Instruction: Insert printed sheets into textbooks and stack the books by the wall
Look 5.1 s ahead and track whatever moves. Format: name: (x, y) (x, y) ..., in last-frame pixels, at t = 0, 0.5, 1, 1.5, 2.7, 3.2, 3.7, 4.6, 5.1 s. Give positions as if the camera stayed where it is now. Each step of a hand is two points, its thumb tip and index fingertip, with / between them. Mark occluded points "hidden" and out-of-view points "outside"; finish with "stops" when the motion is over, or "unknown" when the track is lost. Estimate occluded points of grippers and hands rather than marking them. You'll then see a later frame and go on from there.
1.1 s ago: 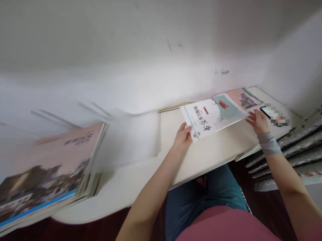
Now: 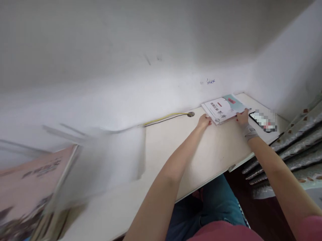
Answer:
pink world history textbook: (30, 191) (30, 191) (30, 191) (30, 191) outside outside outside (142, 175) (134, 177)
translucent plastic book cover: (103, 164) (103, 164) (104, 169) (147, 150) (158, 186) stops
right hand: (235, 112)/(240, 107) (190, 148)/(188, 139) (191, 149)/(189, 142) (169, 166)/(174, 145) (211, 155)/(206, 144) (207, 137)/(208, 133) (209, 134)/(209, 132) (207, 153)/(204, 142) (187, 175)/(180, 166)

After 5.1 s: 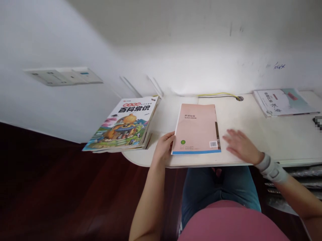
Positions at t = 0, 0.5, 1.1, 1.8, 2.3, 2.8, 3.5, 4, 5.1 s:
pink world history textbook: (197, 128) (196, 127) (212, 127) (216, 127) (215, 129) (220, 129) (220, 130) (220, 131) (216, 135)
translucent plastic book cover: (225, 129) (225, 129) (238, 124) (243, 125) (242, 126) (246, 127) stops
left hand: (178, 136)/(179, 133) (180, 138)/(172, 127) (226, 144)/(237, 135) (236, 149)/(239, 139) (235, 151)/(235, 140) (253, 155)/(245, 139) (253, 155)/(245, 139) (258, 161)/(248, 142) (242, 125)/(238, 115)
right hand: (229, 147)/(223, 137) (197, 163)/(193, 145) (245, 138)/(247, 129) (249, 141)/(247, 132) (251, 142)/(248, 133) (253, 142)/(249, 133) (257, 141)/(252, 130) (253, 141)/(252, 130) (247, 140)/(246, 131)

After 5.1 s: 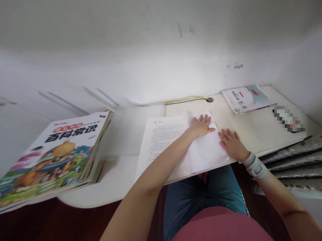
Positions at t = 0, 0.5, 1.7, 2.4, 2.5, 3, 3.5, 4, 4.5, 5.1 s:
pink world history textbook: (184, 147) (186, 147) (188, 145) (189, 145) (189, 145) (187, 146) (188, 145) (188, 144) (189, 142) (190, 141)
left hand: (215, 128)/(210, 118) (215, 122)/(213, 113) (218, 137)/(215, 125) (214, 121)/(215, 115) (214, 122)/(214, 115) (213, 121)/(212, 113) (214, 121)/(214, 113) (219, 153)/(213, 133) (223, 149)/(219, 125) (222, 152)/(215, 131)

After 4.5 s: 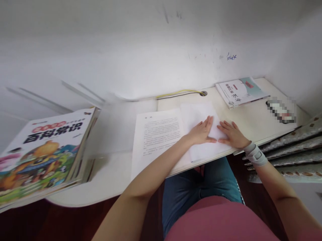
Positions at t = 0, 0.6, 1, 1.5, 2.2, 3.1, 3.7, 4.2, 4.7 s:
pink world history textbook: (183, 137) (184, 136) (187, 133) (188, 133) (189, 136) (191, 134) (178, 140) (175, 141) (213, 125)
translucent plastic book cover: (216, 125) (216, 124) (217, 123) (217, 121) (215, 127) (216, 126) (131, 153) (132, 142) (159, 139)
left hand: (217, 143)/(213, 119) (216, 145)/(209, 125) (219, 143)/(211, 124) (221, 143)/(216, 122) (211, 140)/(205, 122) (216, 136)/(210, 121) (137, 143)/(136, 145) (139, 138)/(140, 143) (148, 121)/(149, 127)
right hand: (218, 140)/(217, 126) (220, 137)/(217, 125) (221, 137)/(217, 126) (221, 137)/(217, 125) (222, 137)/(218, 126) (221, 136)/(218, 126) (197, 153)/(192, 142) (176, 148)/(173, 137) (226, 103)/(214, 105)

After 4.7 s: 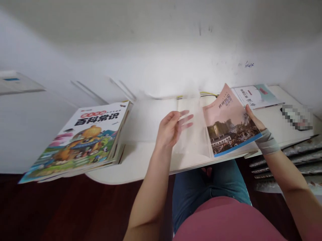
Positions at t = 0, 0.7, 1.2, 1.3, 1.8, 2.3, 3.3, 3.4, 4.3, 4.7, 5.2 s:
pink world history textbook: (230, 123) (221, 128) (221, 128) (219, 128) (226, 128) (226, 127) (229, 128) (229, 126) (217, 129) stops
translucent plastic book cover: (191, 127) (193, 134) (193, 132) (192, 132) (192, 132) (192, 132) (192, 132) (192, 132) (181, 138) stops
left hand: (182, 112)/(180, 118) (196, 134)/(200, 128) (202, 133)/(201, 127) (203, 135)/(200, 127) (207, 136)/(206, 126) (211, 134)/(212, 127) (232, 114)/(228, 122) (215, 111)/(213, 118) (185, 135)/(183, 127) (186, 151)/(183, 141) (182, 150)/(183, 144)
right hand: (246, 103)/(232, 105) (238, 125)/(237, 115) (240, 123)/(237, 117) (239, 124)/(236, 118) (243, 124)/(240, 118) (244, 121)/(242, 114) (251, 116)/(246, 112) (249, 119)/(247, 112) (193, 144)/(189, 130) (191, 143)/(190, 130) (191, 142)/(190, 129)

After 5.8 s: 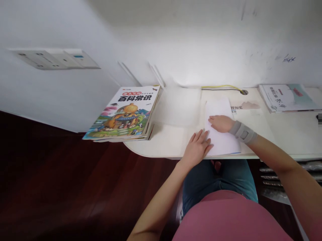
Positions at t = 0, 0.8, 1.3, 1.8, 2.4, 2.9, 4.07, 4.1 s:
left hand: (211, 146)/(210, 141) (216, 139)/(214, 129) (213, 138)/(213, 129) (204, 135)/(210, 131) (208, 137)/(212, 132) (208, 136)/(212, 132) (216, 142)/(215, 126) (215, 142)/(215, 126)
right hand: (212, 124)/(209, 121) (213, 107)/(205, 105) (214, 108)/(205, 108) (213, 110)/(204, 108) (208, 107)/(202, 105) (211, 106)/(205, 104) (227, 117)/(225, 106) (227, 117)/(225, 106)

